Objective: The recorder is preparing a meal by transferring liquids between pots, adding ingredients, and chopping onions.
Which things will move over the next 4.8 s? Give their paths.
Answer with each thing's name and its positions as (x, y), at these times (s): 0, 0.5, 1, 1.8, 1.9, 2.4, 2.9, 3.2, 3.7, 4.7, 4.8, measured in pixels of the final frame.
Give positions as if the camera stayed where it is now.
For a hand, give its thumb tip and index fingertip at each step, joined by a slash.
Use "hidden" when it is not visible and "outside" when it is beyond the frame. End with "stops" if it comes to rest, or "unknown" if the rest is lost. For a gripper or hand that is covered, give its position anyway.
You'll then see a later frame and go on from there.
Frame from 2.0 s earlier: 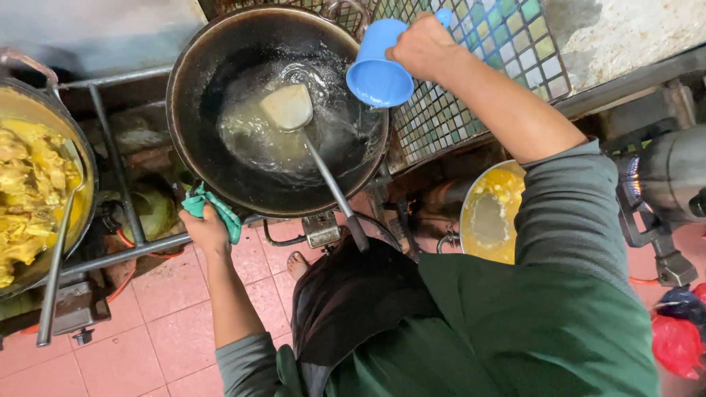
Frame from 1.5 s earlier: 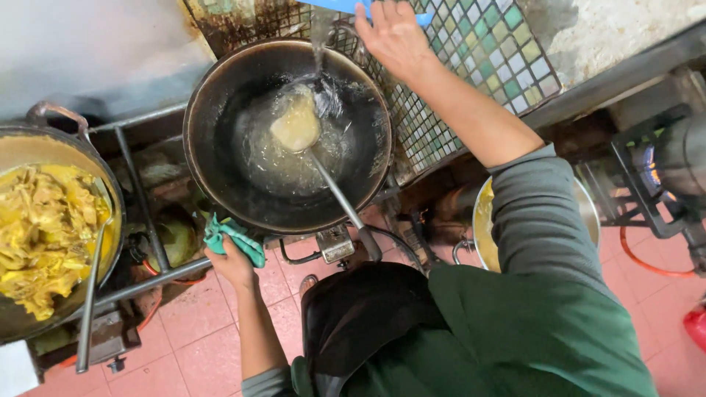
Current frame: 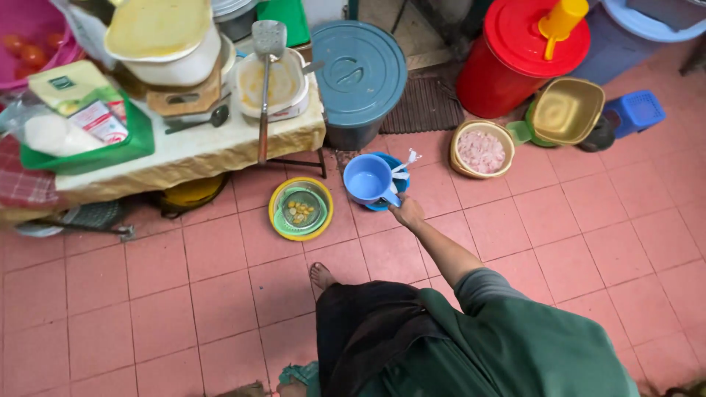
blue plastic water dipper: (368, 180) (369, 125) (346, 88) hidden hidden hidden hidden hidden hidden hidden hidden
green checked cloth: (300, 377) (252, 254) (330, 295) outside outside outside outside outside outside outside outside
left hand: (272, 353)/(264, 358) (250, 252)/(238, 255) (325, 291)/(312, 294) outside outside outside outside outside outside outside outside
right hand: (389, 207)/(395, 196) (377, 155)/(383, 147) (360, 111)/(372, 107) (249, 372)/(249, 374) outside outside outside outside outside outside outside

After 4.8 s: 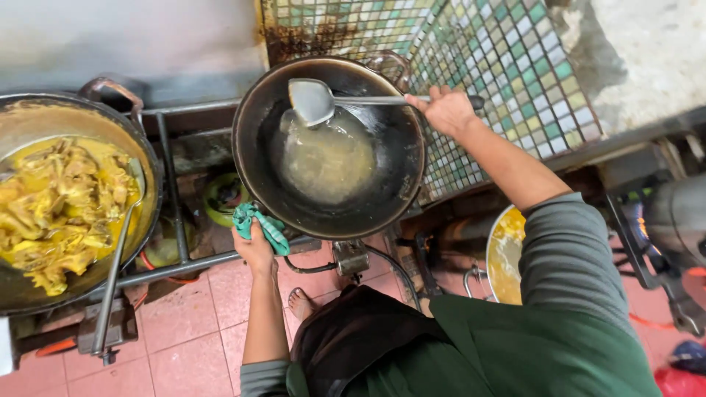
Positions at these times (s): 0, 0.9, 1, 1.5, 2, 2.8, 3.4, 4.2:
long metal spatula with black grip: (362, 100) (425, 140) (433, 145) (329, 183) (349, 204) (437, 141) (433, 184) (417, 163)

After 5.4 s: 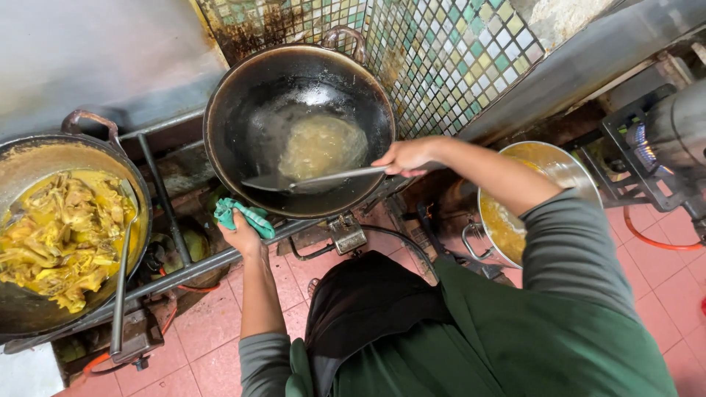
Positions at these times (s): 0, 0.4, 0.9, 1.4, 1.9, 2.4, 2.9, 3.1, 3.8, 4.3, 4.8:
long metal spatula with black grip: (325, 178) (367, 154) (325, 140) (360, 140) (350, 147) (339, 150) (362, 156) (347, 153) (339, 150) (375, 152) (349, 137)
right hand: (390, 172)/(372, 166) (426, 151)/(406, 149) (385, 147)/(368, 136) (409, 118)/(395, 122) (405, 131)/(384, 136) (388, 130)/(368, 129) (409, 132)/(391, 135) (396, 135)/(380, 136) (394, 137)/(376, 134) (427, 130)/(409, 133) (395, 134)/(386, 132)

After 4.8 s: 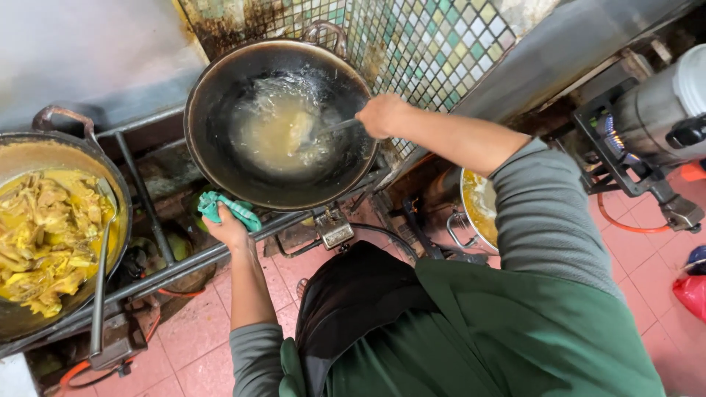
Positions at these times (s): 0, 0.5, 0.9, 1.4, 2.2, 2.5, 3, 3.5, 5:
green checked cloth: (227, 210) (227, 213) (227, 213) (229, 212) (227, 215) (226, 246) (226, 256) (236, 268) (270, 280)
long metal spatula with black grip: (329, 129) (332, 104) (367, 135) (332, 153) (327, 164) (344, 166) (317, 144) (315, 100) (332, 125)
left hand: (219, 202)/(214, 199) (219, 204)/(214, 202) (220, 206)/(215, 203) (220, 204)/(214, 200) (216, 210)/(213, 207) (212, 245)/(209, 239) (211, 259)/(208, 251) (222, 271)/(219, 263) (256, 280)/(253, 271)
right hand: (373, 124)/(366, 123) (388, 107)/(369, 87) (416, 134)/(400, 120) (396, 178)/(377, 161) (388, 169)/(385, 167) (401, 172)/(389, 168) (373, 178)/(356, 158) (381, 139)/(359, 117) (404, 183)/(393, 162)

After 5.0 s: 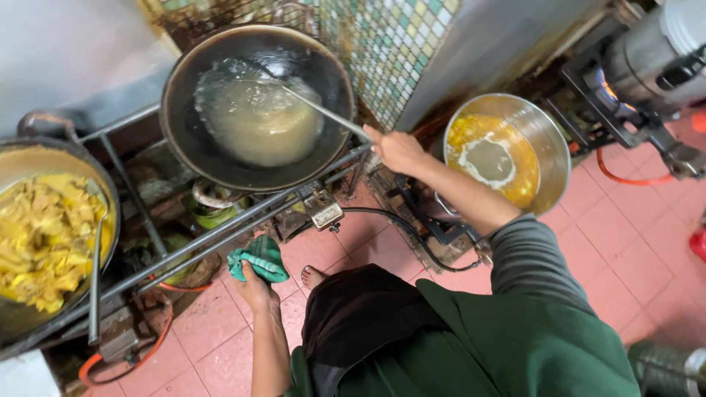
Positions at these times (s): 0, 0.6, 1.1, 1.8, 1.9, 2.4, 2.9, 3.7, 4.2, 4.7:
green checked cloth: (258, 260) (311, 240) (335, 244) (353, 226) (358, 229) (399, 267) outside outside outside outside
long metal spatula with black grip: (309, 104) (507, 163) (554, 166) (564, 166) (568, 187) stops
left hand: (243, 261)/(241, 253) (299, 234)/(301, 232) (324, 237)/(320, 231) (343, 219)/(338, 214) (349, 220)/(345, 217) (398, 265)/(406, 258) outside outside outside outside
right hand: (379, 150)/(367, 130) (534, 242)/(542, 224) (559, 233)/(568, 212) (562, 224)/(594, 210) (568, 233)/(599, 221) outside/(457, 391) outside outside outside outside

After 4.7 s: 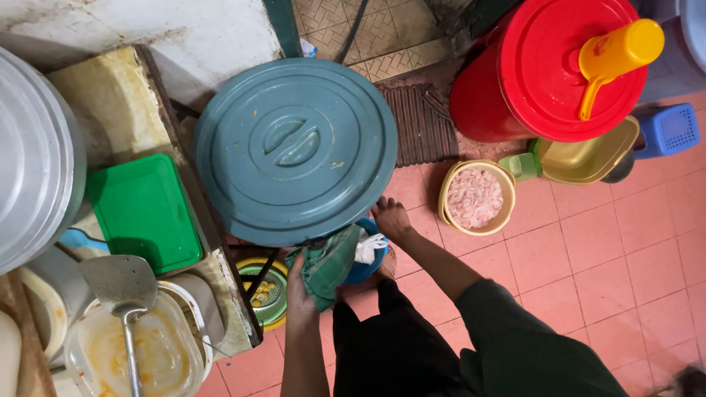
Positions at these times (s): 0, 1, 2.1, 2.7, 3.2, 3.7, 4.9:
blue plastic water dipper: (379, 190) (414, 198) outside outside outside outside outside
green checked cloth: (328, 262) (336, 256) outside outside outside outside outside
round teal bucket lid: (295, 150) (300, 148) (312, 143) stops
left hand: (303, 252)/(321, 243) (312, 247)/(323, 231) outside outside outside outside outside
right hand: (375, 217)/(371, 200) (446, 232)/(435, 216) (354, 389)/(327, 383) outside outside outside outside

